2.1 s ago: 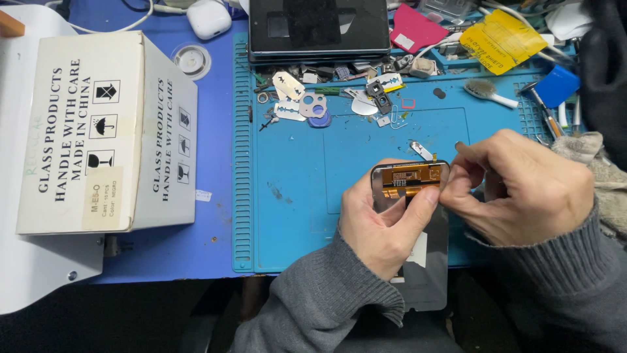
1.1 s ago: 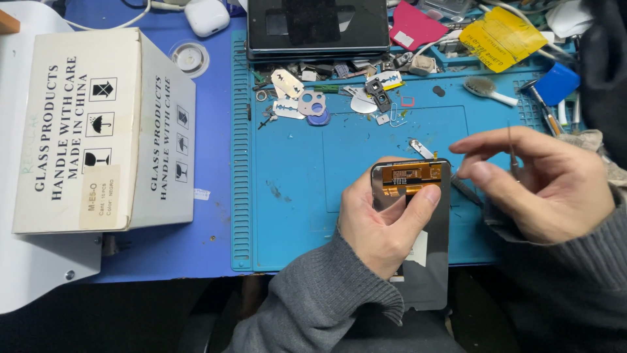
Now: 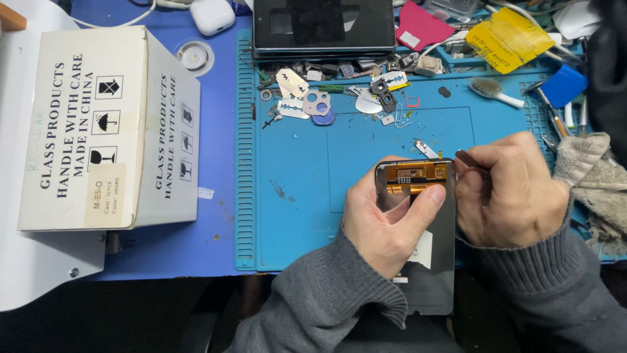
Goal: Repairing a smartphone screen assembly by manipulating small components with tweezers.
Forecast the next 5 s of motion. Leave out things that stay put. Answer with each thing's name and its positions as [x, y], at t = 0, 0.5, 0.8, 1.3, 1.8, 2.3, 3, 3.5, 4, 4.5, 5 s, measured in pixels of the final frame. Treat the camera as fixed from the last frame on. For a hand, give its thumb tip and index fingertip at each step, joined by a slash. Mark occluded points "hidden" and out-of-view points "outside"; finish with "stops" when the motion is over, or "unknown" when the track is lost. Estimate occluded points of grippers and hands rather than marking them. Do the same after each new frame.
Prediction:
smartphone screen assembly with orange flex cable: [422, 238] [423, 239] [422, 237] [423, 241] [428, 246] [429, 248] [425, 248] stops
thin flat metal pry tool: [476, 166] [486, 167] [511, 167] [524, 171] [485, 164] [461, 180] [526, 168] [519, 171] [514, 168] [515, 164] [514, 169]
left hand: [438, 189]/[433, 173] [440, 190]/[432, 175] [438, 189]/[428, 174] [438, 193]/[434, 177] [448, 199]/[440, 188] [449, 198]/[446, 188] [446, 200]/[440, 185] [449, 201]/[445, 185] stops
right hand: [471, 164]/[471, 157] [480, 157]/[474, 162] [499, 154]/[492, 162] [475, 155]/[470, 154] [480, 164]/[471, 158] [479, 173]/[474, 165] [478, 163]/[473, 167] [470, 170]/[472, 179] [471, 172]/[468, 180] [475, 169]/[471, 177] [473, 176]/[470, 178]

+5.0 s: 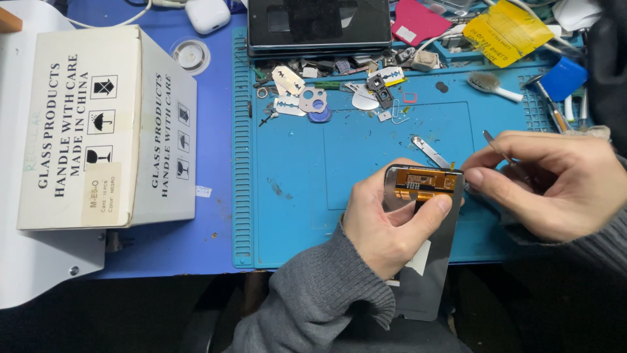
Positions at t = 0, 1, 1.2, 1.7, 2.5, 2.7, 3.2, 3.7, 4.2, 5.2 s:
thin flat metal pry tool: [510, 162] [508, 176] [505, 180] [463, 176] [504, 156] [528, 159] [524, 155] [521, 151] [517, 148] [520, 159]
right hand: [469, 169]/[467, 171] [476, 171]/[466, 163] [479, 173]/[461, 165] [477, 172]/[469, 159] [490, 155]/[471, 158] [478, 175]/[465, 163] [492, 166]/[474, 163] [491, 164]/[478, 158] [503, 145]/[498, 157] [472, 168]/[472, 174]

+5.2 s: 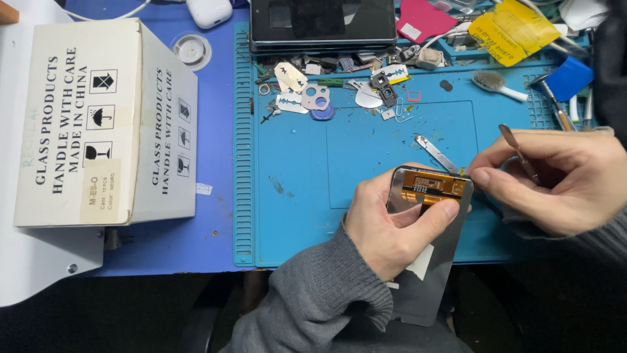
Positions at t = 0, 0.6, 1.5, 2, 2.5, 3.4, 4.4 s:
smartphone screen assembly with orange flex cable: [424, 247] [425, 248] [421, 248] [423, 246] [444, 245] [341, 168] [322, 169]
thin flat metal pry tool: [523, 159] [537, 159] [523, 142] [510, 194] [534, 158] [461, 159] [462, 169]
left hand: [452, 201]/[449, 185] [452, 203]/[450, 183] [447, 200]/[427, 189] [450, 199]/[432, 189] [455, 203]/[469, 181] [416, 177]/[419, 174] [394, 162]/[381, 145]
right hand: [474, 167]/[474, 173] [483, 171]/[477, 174] [489, 157]/[464, 154] [480, 195]/[460, 171] [490, 186]/[470, 147] [424, 183]/[422, 167] [422, 180]/[419, 171]

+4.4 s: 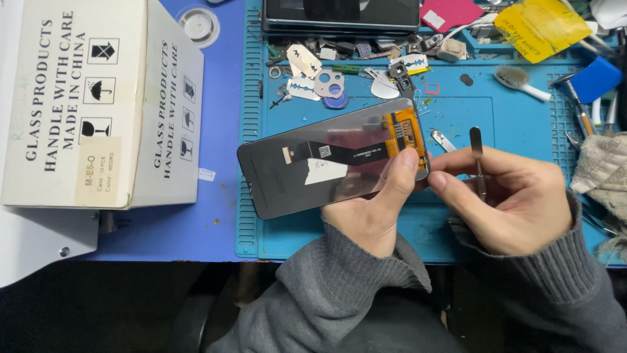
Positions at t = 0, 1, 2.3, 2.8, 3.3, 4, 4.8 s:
smartphone screen assembly with orange flex cable: [334, 159] [331, 172] [333, 162] [332, 162] [335, 158] stops
thin flat metal pry tool: [479, 167] [481, 170] [485, 175] [443, 152] [458, 151] [462, 160] [481, 173]
left hand: [411, 155]/[397, 136] [418, 161]/[397, 149] [411, 154]/[388, 142] [409, 151]/[385, 147] [414, 157]/[379, 134] [411, 155]/[382, 132] [412, 158]/[406, 152]
right hand: [436, 176]/[433, 166] [432, 175]/[436, 175] [434, 172]/[436, 165] [437, 173]/[451, 185] [455, 180]/[451, 182] [458, 184]/[455, 193] [438, 170]/[435, 181]

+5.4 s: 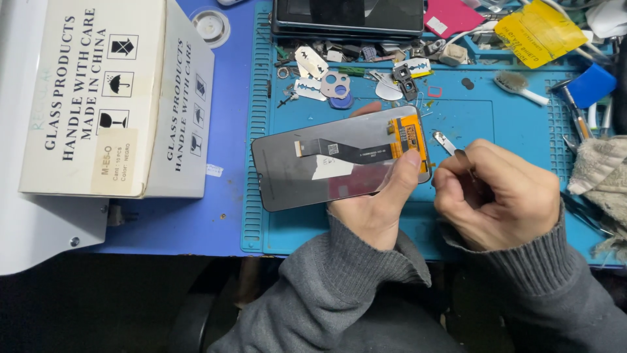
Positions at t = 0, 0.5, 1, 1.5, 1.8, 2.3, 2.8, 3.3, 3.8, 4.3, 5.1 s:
thin flat metal pry tool: [472, 174] [488, 181] [512, 162] [493, 156] [489, 153] [491, 158] [490, 155] [485, 160] [476, 163] [479, 165] [508, 164]
left hand: [414, 154]/[373, 115] [414, 153]/[374, 115] [415, 155]/[377, 115] [418, 157]/[376, 115] [428, 157]/[379, 107] [419, 155]/[374, 106] [424, 157]/[412, 133] [426, 160]/[407, 140] [426, 156]/[416, 141] [429, 159]/[415, 146] [429, 159]/[414, 140]
right hand: [453, 169]/[447, 182] [463, 178]/[460, 194] [472, 153]/[462, 153] [440, 158]/[446, 158] [438, 154]/[443, 153] [445, 161]/[445, 154] [432, 177]/[442, 162] [446, 156]/[445, 168] [450, 156]/[453, 168] [455, 162]/[456, 175] [466, 160]/[486, 181]

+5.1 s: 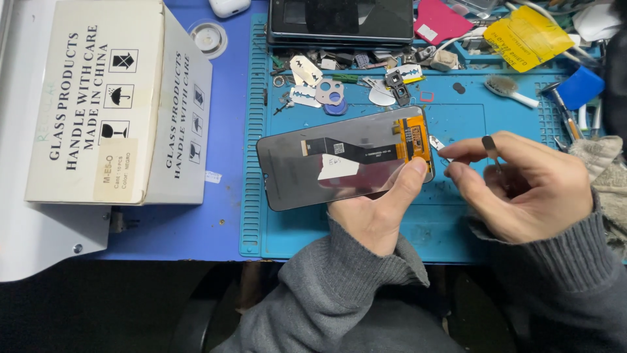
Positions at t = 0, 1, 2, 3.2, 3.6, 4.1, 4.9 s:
smartphone screen assembly with orange flex cable: [345, 159] [346, 159] [349, 157] [351, 157] [350, 157] [352, 156] [362, 162]
thin flat metal pry tool: [498, 165] [447, 150] [484, 162] [462, 158] [494, 168] [491, 167] [501, 121]
left hand: [420, 161]/[405, 143] [422, 163]/[391, 135] [422, 163]/[412, 151] [425, 163]/[414, 145] [425, 163]/[411, 145] [424, 168]/[413, 150] [437, 183]/[423, 163]
right hand: [457, 162]/[477, 182] [445, 157]/[453, 171] [459, 158]/[485, 190] [456, 163]/[457, 172] [450, 164]/[453, 167] [454, 170]/[449, 161] [462, 116]/[462, 128]

